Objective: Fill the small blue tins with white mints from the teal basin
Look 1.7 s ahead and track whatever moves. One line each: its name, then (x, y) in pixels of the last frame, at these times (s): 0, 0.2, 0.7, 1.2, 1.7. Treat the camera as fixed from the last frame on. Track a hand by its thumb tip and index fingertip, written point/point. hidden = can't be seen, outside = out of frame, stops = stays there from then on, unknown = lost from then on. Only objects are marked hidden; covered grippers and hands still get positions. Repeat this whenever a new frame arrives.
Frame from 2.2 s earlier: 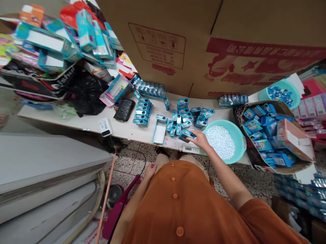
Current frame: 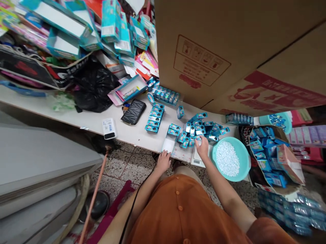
small blue tin: (185, 143) (185, 143) (186, 142) (185, 158) (206, 160)
small white digital scale: (199, 155) (199, 153) (203, 154) (204, 155) (208, 156)
left hand: (170, 160)/(171, 153) (178, 153)/(178, 149) (188, 146)/(183, 143) (186, 162)/(183, 157) (204, 165)/(204, 154)
right hand: (196, 140)/(199, 136) (204, 149)/(205, 145) (213, 161)/(213, 156) (211, 160)/(210, 155) (208, 163)/(207, 157)

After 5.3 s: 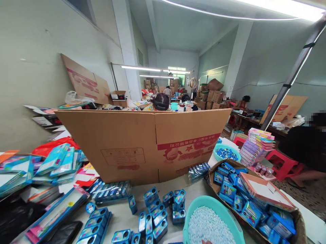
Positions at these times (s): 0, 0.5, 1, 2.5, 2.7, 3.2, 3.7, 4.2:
handful of white mints: hidden hidden (198, 236) (188, 233) (188, 234) (194, 230) (185, 233) (183, 233)
right hand: (200, 235)/(200, 229) (208, 230)/(208, 243) (197, 220)/(196, 228) (192, 216)/(190, 229) (192, 216)/(191, 229) (198, 216)/(197, 227) (187, 217)/(184, 229) (185, 220)/(180, 230)

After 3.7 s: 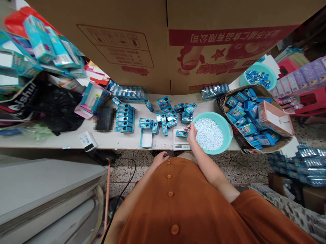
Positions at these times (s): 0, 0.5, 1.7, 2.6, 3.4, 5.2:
right hand: (193, 122)/(189, 127) (191, 123)/(185, 127) (180, 130)/(179, 132) (197, 132)/(199, 130) (202, 132)/(202, 132) (186, 134)/(184, 132)

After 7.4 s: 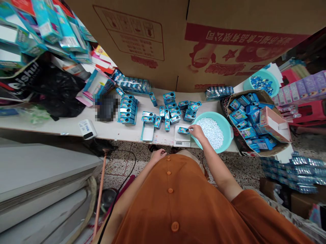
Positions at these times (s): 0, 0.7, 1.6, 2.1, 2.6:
right hand: (190, 131)/(188, 129) (191, 131)/(187, 129) (190, 132)/(186, 129) (190, 130)/(188, 128) (202, 133)/(201, 132)

